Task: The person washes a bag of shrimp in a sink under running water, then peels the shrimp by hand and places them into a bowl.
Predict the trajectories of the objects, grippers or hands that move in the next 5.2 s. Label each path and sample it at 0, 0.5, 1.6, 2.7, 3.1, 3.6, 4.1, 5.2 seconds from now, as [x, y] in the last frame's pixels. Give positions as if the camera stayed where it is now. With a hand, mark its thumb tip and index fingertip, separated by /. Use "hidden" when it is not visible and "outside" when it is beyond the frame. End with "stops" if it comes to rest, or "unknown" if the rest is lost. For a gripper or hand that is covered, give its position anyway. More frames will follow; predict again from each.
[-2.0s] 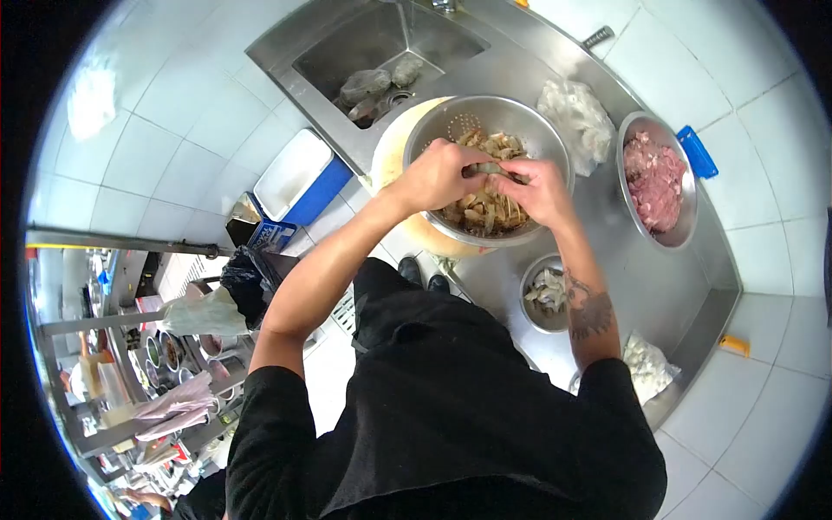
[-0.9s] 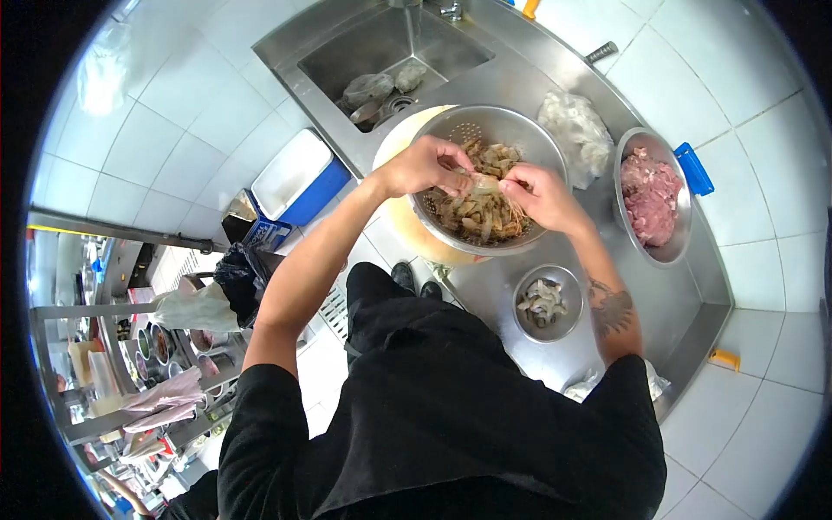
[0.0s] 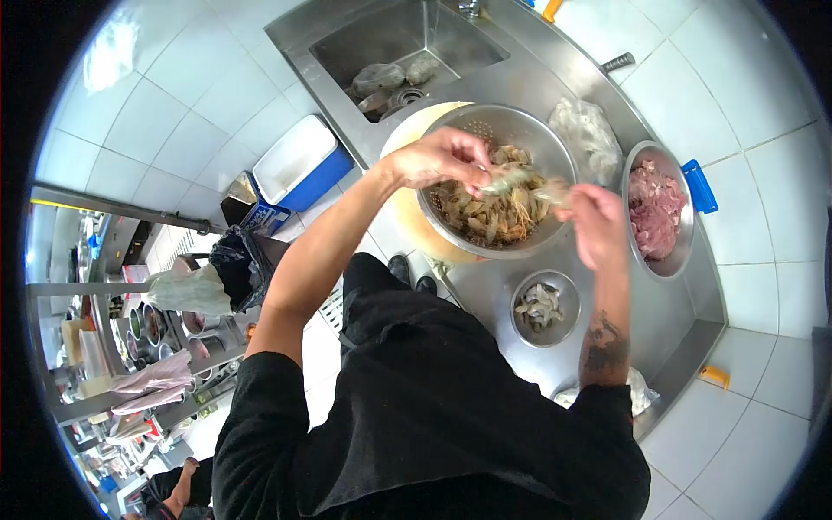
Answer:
raw shrimp: [504, 181] [506, 192] [528, 182] [520, 175] [543, 194] [570, 218] [572, 292] hidden
left hand: [482, 180]/[484, 175] [492, 208]/[493, 188] [519, 195]/[523, 165] [504, 209]/[509, 197] [480, 207]/[487, 185] [461, 184]/[462, 171] [545, 197]/[545, 188] [527, 208]/[537, 203]
right hand: [569, 194]/[561, 202] [512, 176]/[509, 185] [531, 184]/[528, 188] [531, 166]/[525, 171] [535, 157]/[535, 150] [588, 205]/[588, 198] [580, 288]/[583, 280] [590, 245]/[592, 238]

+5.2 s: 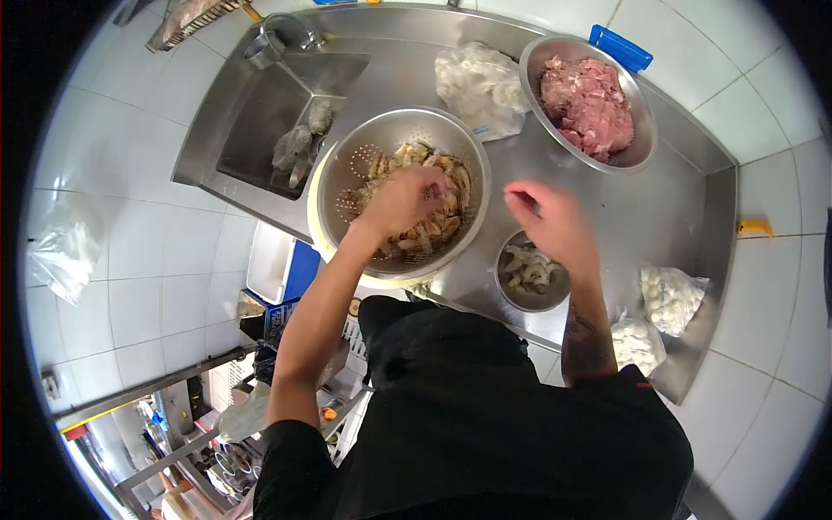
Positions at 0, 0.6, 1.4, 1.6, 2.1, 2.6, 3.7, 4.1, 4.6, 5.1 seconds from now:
steel colander of shrimp: [403, 192] [403, 192] [403, 192] [403, 192] [403, 192] [403, 192] [403, 192] [403, 192] [406, 193] [357, 126]
raw shrimp: hidden [395, 185] [405, 189] [409, 194] [384, 221] [384, 210] [392, 202] [419, 215] hidden hidden
left hand: [437, 202]/[442, 191] [386, 200]/[384, 184] [390, 199]/[381, 188] [379, 208]/[375, 198] [365, 231]/[368, 219] [361, 224]/[357, 215] [399, 217]/[399, 196] [377, 198]/[372, 197] [340, 157]/[329, 162] [258, 163]/[284, 159]
right hand: [510, 202]/[511, 191] [398, 194]/[401, 180] [405, 205]/[408, 204] [413, 201]/[417, 186] [395, 218]/[403, 216] [400, 213]/[411, 202] [402, 198]/[399, 191] [429, 204]/[425, 195] [481, 216]/[490, 224] [453, 95]/[462, 102]

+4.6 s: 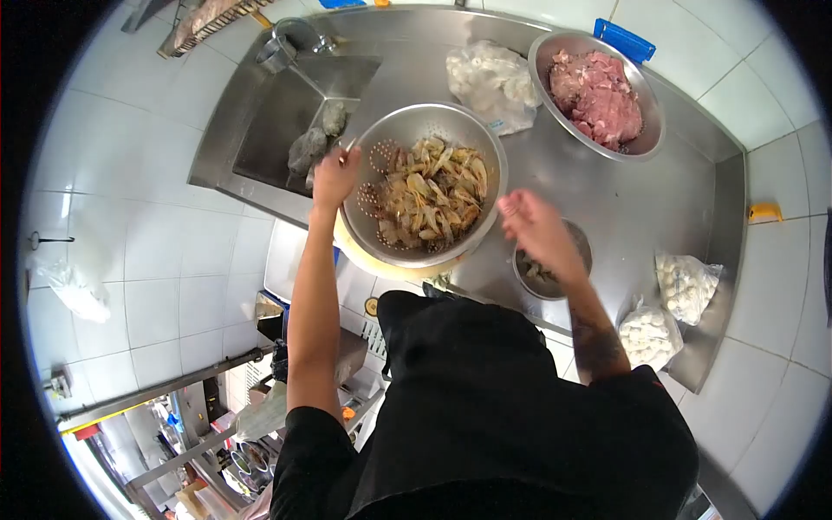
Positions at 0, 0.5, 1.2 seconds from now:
steel colander of shrimp: [424, 186] [371, 117] [406, 181]
left hand: [360, 152]/[348, 158] [281, 155]/[306, 153] [332, 201]/[349, 220]
right hand: [499, 202]/[508, 211] [468, 86]/[477, 93] [469, 140]/[473, 146]

